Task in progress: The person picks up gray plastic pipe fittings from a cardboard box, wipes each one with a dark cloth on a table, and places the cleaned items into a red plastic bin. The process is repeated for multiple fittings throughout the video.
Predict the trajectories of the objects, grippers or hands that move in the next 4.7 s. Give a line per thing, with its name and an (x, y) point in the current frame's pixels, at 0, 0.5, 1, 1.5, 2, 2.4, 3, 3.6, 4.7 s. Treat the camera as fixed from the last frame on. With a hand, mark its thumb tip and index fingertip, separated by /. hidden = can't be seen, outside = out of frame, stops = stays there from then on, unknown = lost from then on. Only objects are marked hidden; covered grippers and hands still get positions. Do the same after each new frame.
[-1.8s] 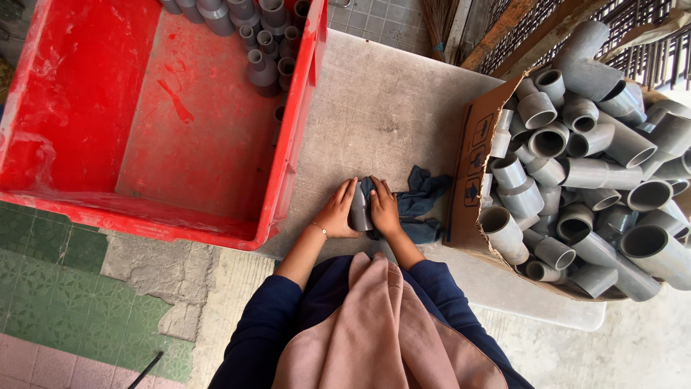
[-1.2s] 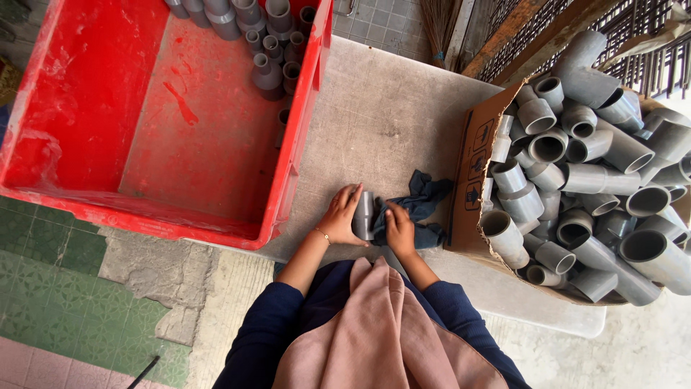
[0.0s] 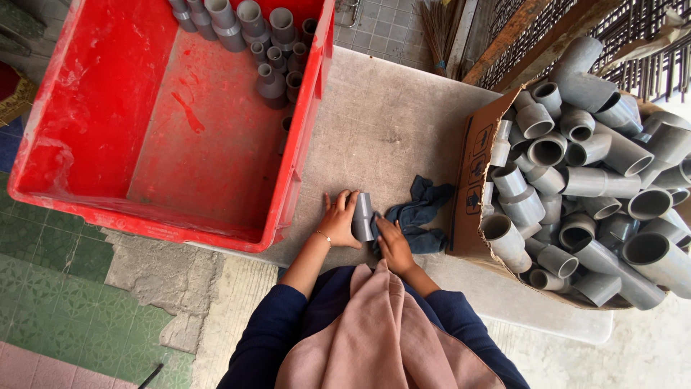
right hand: (376, 237)/(369, 218) (372, 231)/(366, 218) (370, 214)/(364, 202) (375, 215)/(369, 198) (372, 204)/(364, 187) (369, 210)/(365, 190) (348, 239)/(340, 219) (359, 241)/(352, 220) (347, 252)/(341, 226)

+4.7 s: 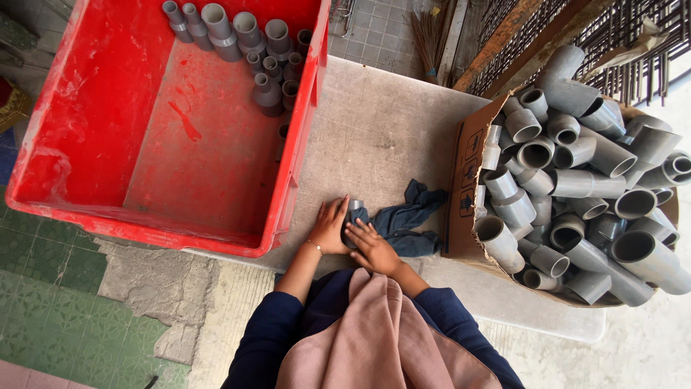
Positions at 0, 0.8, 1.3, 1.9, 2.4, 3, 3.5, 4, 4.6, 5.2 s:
small gray pipe reducer: (354, 220) (353, 224) (360, 225) (364, 219) (355, 216) (230, 106) (223, 82) (228, 53) stops
left hand: (358, 257)/(353, 193) (361, 257)/(354, 193) (360, 260)/(368, 197) (393, 226)/(349, 205) (367, 222)/(336, 213) (209, 117)/(191, 104) (209, 67)/(222, 86) (214, 46)/(230, 69) (191, 29)/(213, 55) (358, 120)/(370, 86)
right hand: (344, 256)/(337, 230) (344, 233)/(338, 212) (367, 253)/(360, 232) (366, 253)/(376, 220) (379, 247)/(395, 206) (233, 137)/(230, 95) (203, 83)/(234, 72) (217, 64)/(237, 58) (207, 81)/(228, 62) (355, 125)/(361, 81)

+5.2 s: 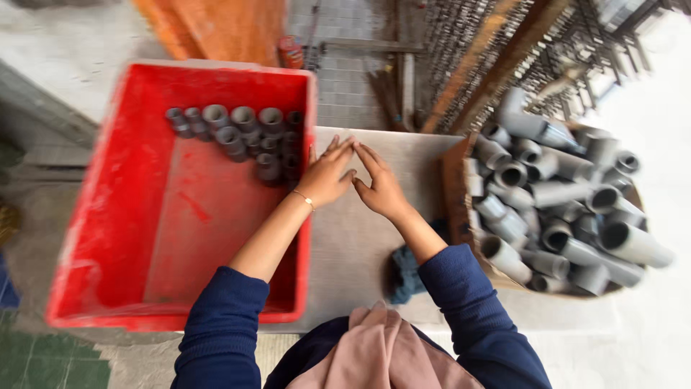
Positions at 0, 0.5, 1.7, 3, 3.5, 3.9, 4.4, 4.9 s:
large gray pipe reducer: (636, 244) (636, 244) (535, 235) (367, 273) (370, 270) (369, 272) stops
dark blue cloth: (410, 268) (410, 268) (410, 268) (403, 249) (406, 247) (408, 250) stops
left hand: (355, 178)/(358, 148) (519, 238)/(558, 212) (511, 279)/(534, 198) (374, 302)/(366, 236) (373, 304)/(367, 241) (375, 306)/(360, 242) stops
right hand: (354, 183)/(353, 147) (549, 232)/(575, 212) (536, 286)/(579, 201) (365, 272)/(355, 249) (372, 267)/(369, 259) (359, 263)/(353, 253) (363, 275)/(355, 266) (367, 281)/(357, 266)

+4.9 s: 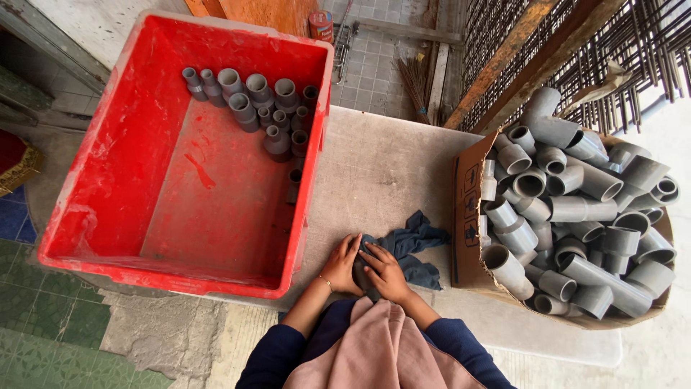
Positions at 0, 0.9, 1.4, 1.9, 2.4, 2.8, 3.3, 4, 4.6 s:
right hand: (363, 269)/(356, 253) (375, 248)/(365, 241) (380, 244)/(374, 231) (395, 266)/(389, 256) (368, 239)/(362, 230) (365, 247)/(363, 241) (374, 255)/(368, 246) (367, 253)/(363, 244) (377, 252)/(373, 244)

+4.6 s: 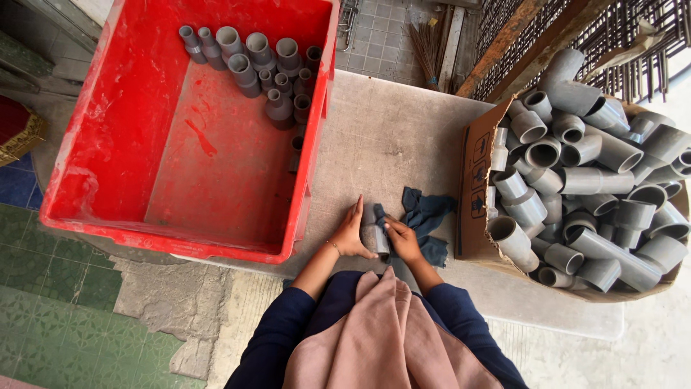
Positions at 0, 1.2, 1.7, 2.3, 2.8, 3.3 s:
left hand: (379, 264)/(365, 193) (382, 261)/(383, 198) (372, 262)/(382, 197) (370, 269)/(377, 203) (378, 268)/(383, 203) (376, 267)/(378, 201)
right hand: (380, 221)/(376, 214) (375, 244)/(367, 228) (376, 249)/(366, 235) (365, 239)/(359, 227) (368, 248)/(366, 230) (386, 237)/(384, 234)

